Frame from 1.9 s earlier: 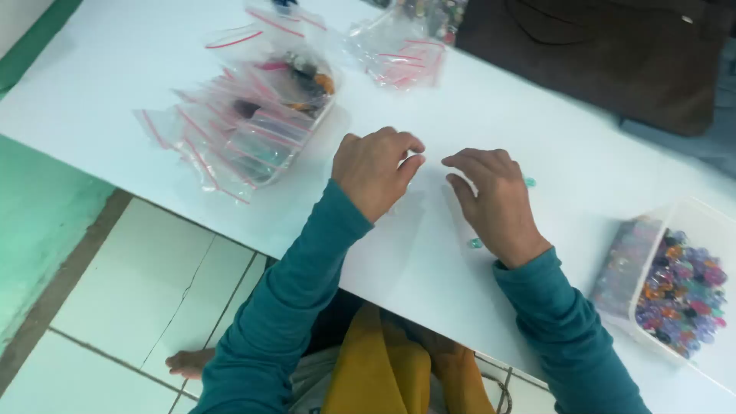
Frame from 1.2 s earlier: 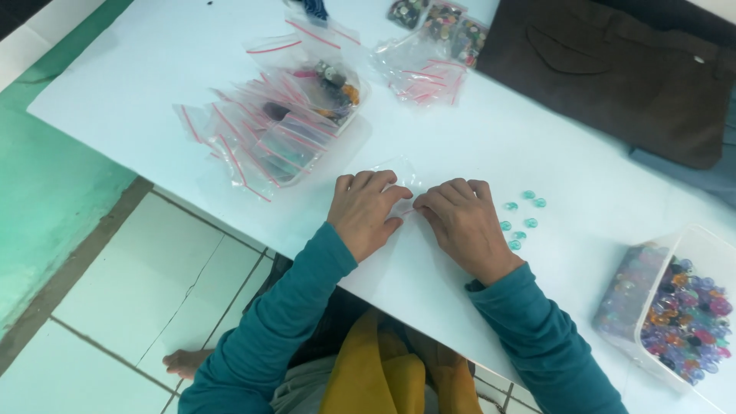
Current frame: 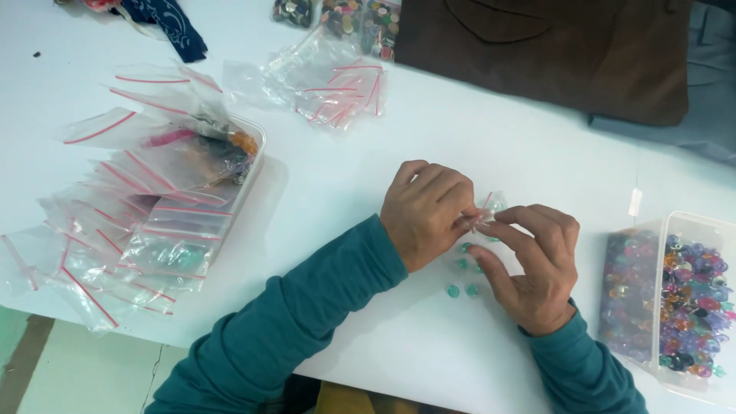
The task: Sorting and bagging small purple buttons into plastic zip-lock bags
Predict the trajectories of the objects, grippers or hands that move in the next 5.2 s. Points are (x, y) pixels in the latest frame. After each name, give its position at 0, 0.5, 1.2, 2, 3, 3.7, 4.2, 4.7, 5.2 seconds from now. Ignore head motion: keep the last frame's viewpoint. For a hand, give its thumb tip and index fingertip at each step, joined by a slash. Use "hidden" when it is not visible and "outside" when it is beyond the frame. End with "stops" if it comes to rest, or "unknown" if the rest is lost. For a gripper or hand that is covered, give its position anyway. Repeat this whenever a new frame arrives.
small clear zip-lock bag with red seal: (485, 212) (479, 223) (470, 199) (474, 211) (471, 200) (471, 210) (471, 214) (468, 203) (472, 208)
teal button: (496, 236) (496, 236) (496, 236) (496, 236) (490, 231) (502, 215) hidden hidden hidden
left hand: (484, 209)/(464, 214) (497, 257)/(505, 197) (481, 229)/(484, 176) (483, 242)/(487, 187) (481, 233)/(483, 177) (482, 245)/(487, 188) (483, 246)/(488, 191) (478, 234)/(480, 184) (479, 240)/(483, 190)
right hand: (471, 248)/(483, 224) (495, 243)/(491, 236) (493, 214)/(500, 193) (503, 220)/(506, 201) (486, 239)/(489, 216) (501, 219)/(501, 202) (501, 223)/(501, 205) (482, 267)/(486, 246) (487, 257)/(478, 249)

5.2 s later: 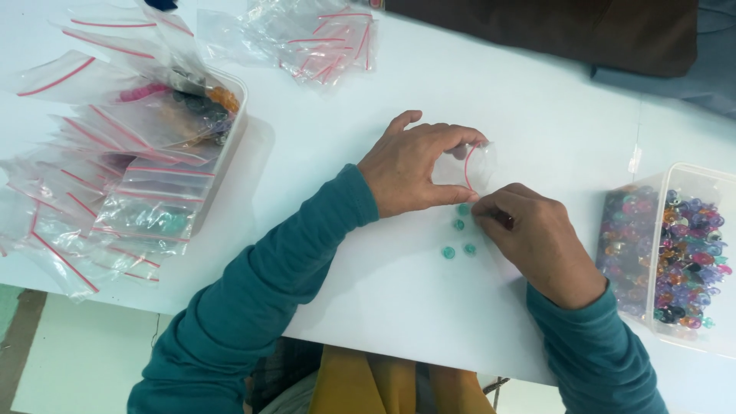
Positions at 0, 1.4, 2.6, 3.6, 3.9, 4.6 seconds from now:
small clear zip-lock bag with red seal: (468, 167) (462, 155) (473, 183) (468, 171) (468, 171) (466, 180)
teal button: (449, 252) (449, 252) (449, 252) (449, 252) (444, 256) (490, 186)
teal button: (469, 248) (469, 248) (469, 248) (469, 248) (479, 231) (504, 188)
left hand: (476, 200)/(480, 148) (473, 189)/(476, 134) (477, 214)/(486, 159) (476, 204)/(481, 150) (479, 203)/(485, 145) (475, 213)/(482, 161)
right hand: (483, 219)/(474, 211) (469, 225)/(470, 187) (518, 196)/(517, 192) (489, 237)/(489, 209) (440, 262)/(434, 244) (490, 197)/(490, 175)

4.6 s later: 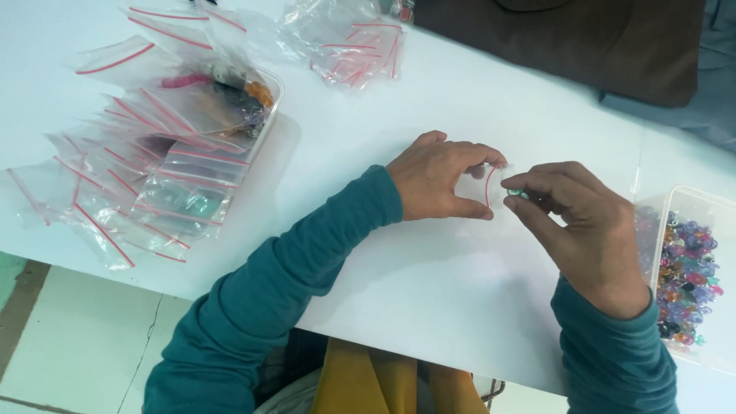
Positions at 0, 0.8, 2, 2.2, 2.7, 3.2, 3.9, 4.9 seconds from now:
small clear zip-lock bag with red seal: (484, 187) (486, 195) (511, 168) (508, 168) (503, 169) (500, 181) (507, 174) (508, 183)
left hand: (491, 218)/(500, 170) (504, 223)/(521, 178) (492, 190)/(479, 184) (488, 181)/(480, 179) (484, 173)/(478, 173) (485, 176)/(474, 179) (490, 176)/(475, 181) (497, 202)/(480, 195)
right hand: (509, 203)/(511, 182) (507, 217)/(511, 201) (493, 183)/(498, 179) (496, 180)/(501, 176) (503, 175)/(501, 180) (496, 182)/(500, 186) (493, 175)/(492, 179) (512, 171)/(514, 173)

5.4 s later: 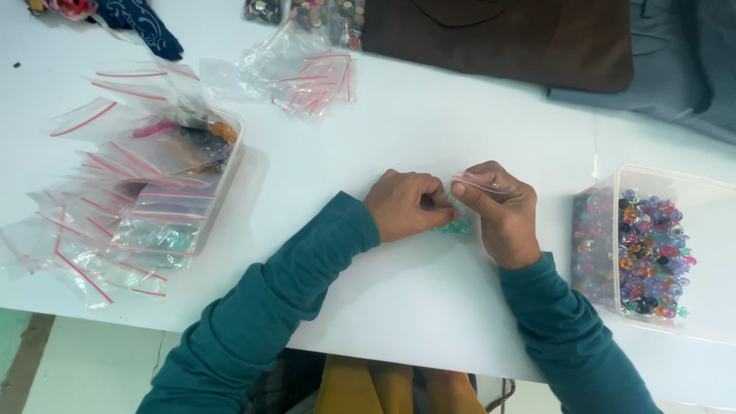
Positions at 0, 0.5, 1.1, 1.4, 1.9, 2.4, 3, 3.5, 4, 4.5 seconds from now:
small clear zip-lock bag with red seal: (467, 205) (456, 174) (462, 181) (458, 181) (459, 184) (455, 176) (456, 192) (449, 182) (447, 180) (454, 189)
left hand: (460, 217)/(439, 212) (448, 187)/(436, 191) (448, 195)/(434, 199) (448, 194)/(434, 198) (457, 198)/(443, 192) (444, 169)/(441, 168) (455, 187)/(453, 186) (437, 163)/(436, 162) (432, 161)/(427, 160) (446, 178)/(443, 178)
right hand: (453, 188)/(459, 189) (461, 174)/(459, 173) (477, 167)/(479, 170) (469, 171)/(474, 176) (471, 174)/(473, 178) (487, 167)/(480, 176) (463, 183)/(463, 186) (478, 173)/(479, 173) (484, 169)/(483, 171) (438, 198)/(447, 191)

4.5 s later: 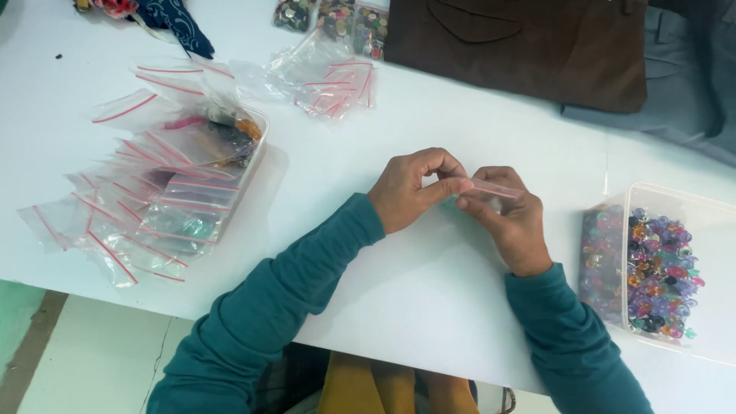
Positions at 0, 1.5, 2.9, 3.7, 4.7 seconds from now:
small clear zip-lock bag with red seal: (474, 194) (399, 184) (208, 200) (218, 198) (198, 205)
left hand: (467, 182)/(464, 183) (69, 283)/(56, 226) (147, 181)/(120, 142) (176, 213)/(161, 200) (344, 121)/(330, 79)
right hand: (456, 203)/(465, 196) (370, 211)/(367, 207) (185, 213)/(177, 202) (197, 205)/(209, 193) (370, 100)/(373, 75)

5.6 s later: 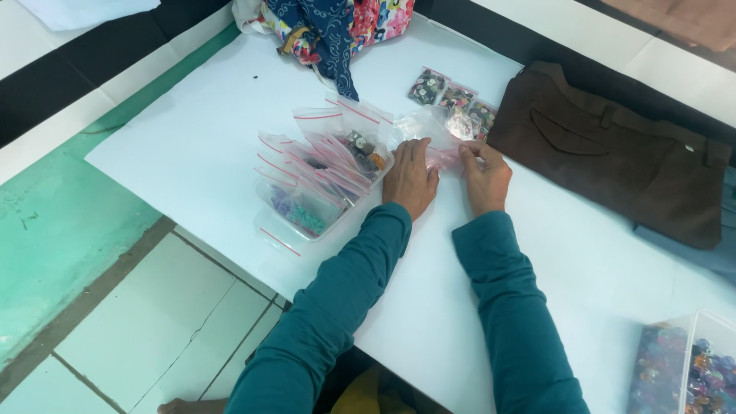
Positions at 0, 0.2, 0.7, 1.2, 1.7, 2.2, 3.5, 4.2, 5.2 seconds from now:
bunch of empty clear zip-lock bags: (451, 144) (445, 147) (440, 144) (439, 140) (458, 192) (470, 272) (459, 273) stops
left hand: (434, 169)/(428, 140) (434, 169)/(430, 144) (433, 170)/(427, 151) (433, 170)/(426, 153) (434, 172)/(427, 152) (481, 240)/(489, 233) (659, 380)/(652, 351) (647, 392)/(655, 359) (633, 382)/(630, 371)
right hand: (464, 147)/(462, 144) (449, 156)/(450, 145) (448, 154)/(450, 150) (448, 150)/(449, 147) (459, 211)/(464, 210) (457, 310)/(461, 282) outside/(682, 374) outside/(727, 395) outside/(685, 391)

